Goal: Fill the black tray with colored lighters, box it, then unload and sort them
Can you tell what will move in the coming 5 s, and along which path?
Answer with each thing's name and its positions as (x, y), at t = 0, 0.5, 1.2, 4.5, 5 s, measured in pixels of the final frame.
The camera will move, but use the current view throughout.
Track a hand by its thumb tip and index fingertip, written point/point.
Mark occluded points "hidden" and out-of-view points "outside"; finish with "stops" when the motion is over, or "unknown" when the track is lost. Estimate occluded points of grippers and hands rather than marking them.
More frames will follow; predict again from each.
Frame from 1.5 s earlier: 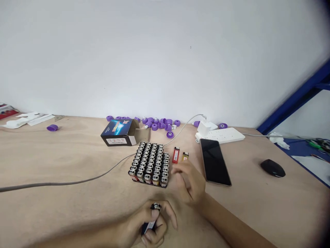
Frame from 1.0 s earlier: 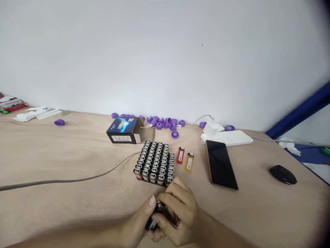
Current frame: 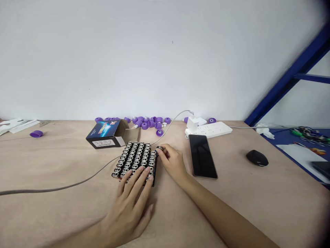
yellow lighter: (162, 155) (162, 155) (162, 155) hidden (140, 231)
right hand: (158, 148)/(157, 150) (157, 149)/(156, 151) (158, 152)/(151, 150) (159, 150)/(151, 143) (162, 146)/(158, 145)

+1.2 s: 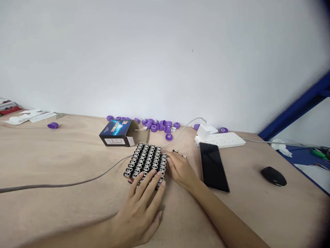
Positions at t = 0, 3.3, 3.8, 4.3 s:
red lighter: (175, 152) (166, 151) hidden hidden
yellow lighter: (184, 157) hidden (156, 238) hidden
right hand: (169, 157)/(162, 154) (169, 155)/(162, 147) (176, 152)/(171, 150) unknown

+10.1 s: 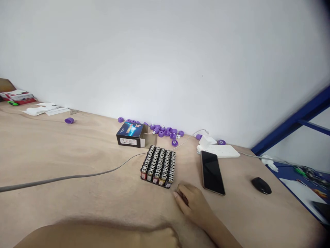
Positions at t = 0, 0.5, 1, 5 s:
black tray of lighters: (159, 167) (158, 166) (159, 166) (219, 233)
right hand: (177, 192)/(179, 200) (169, 181)/(173, 185) (169, 182)/(173, 189) outside/(243, 212)

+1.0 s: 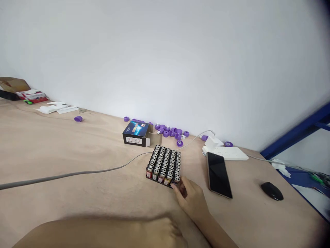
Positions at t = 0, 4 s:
black tray of lighters: (164, 166) (226, 237)
right hand: (175, 183)/(179, 190) outside/(252, 217)

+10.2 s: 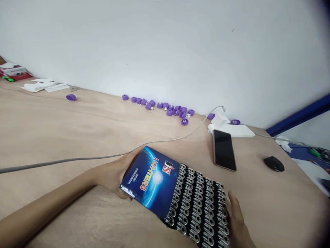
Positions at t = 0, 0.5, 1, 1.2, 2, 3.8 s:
black tray of lighters: hidden hidden hidden (191, 205) (188, 203) (180, 194)
left hand: (129, 204)/(145, 147) (129, 204)/(143, 146) (128, 205)/(142, 147) (126, 203)/(140, 144) (126, 198)/(140, 143) unknown

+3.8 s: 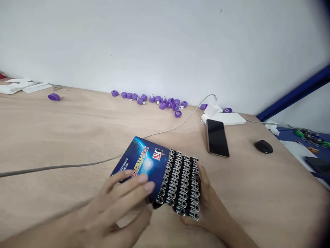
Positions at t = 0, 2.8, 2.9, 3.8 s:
black tray of lighters: (176, 185) (181, 170) (180, 174) (177, 184)
right hand: (179, 206)/(201, 164) (184, 143)/(175, 149) (194, 143)/(180, 149) (202, 172)/(196, 156)

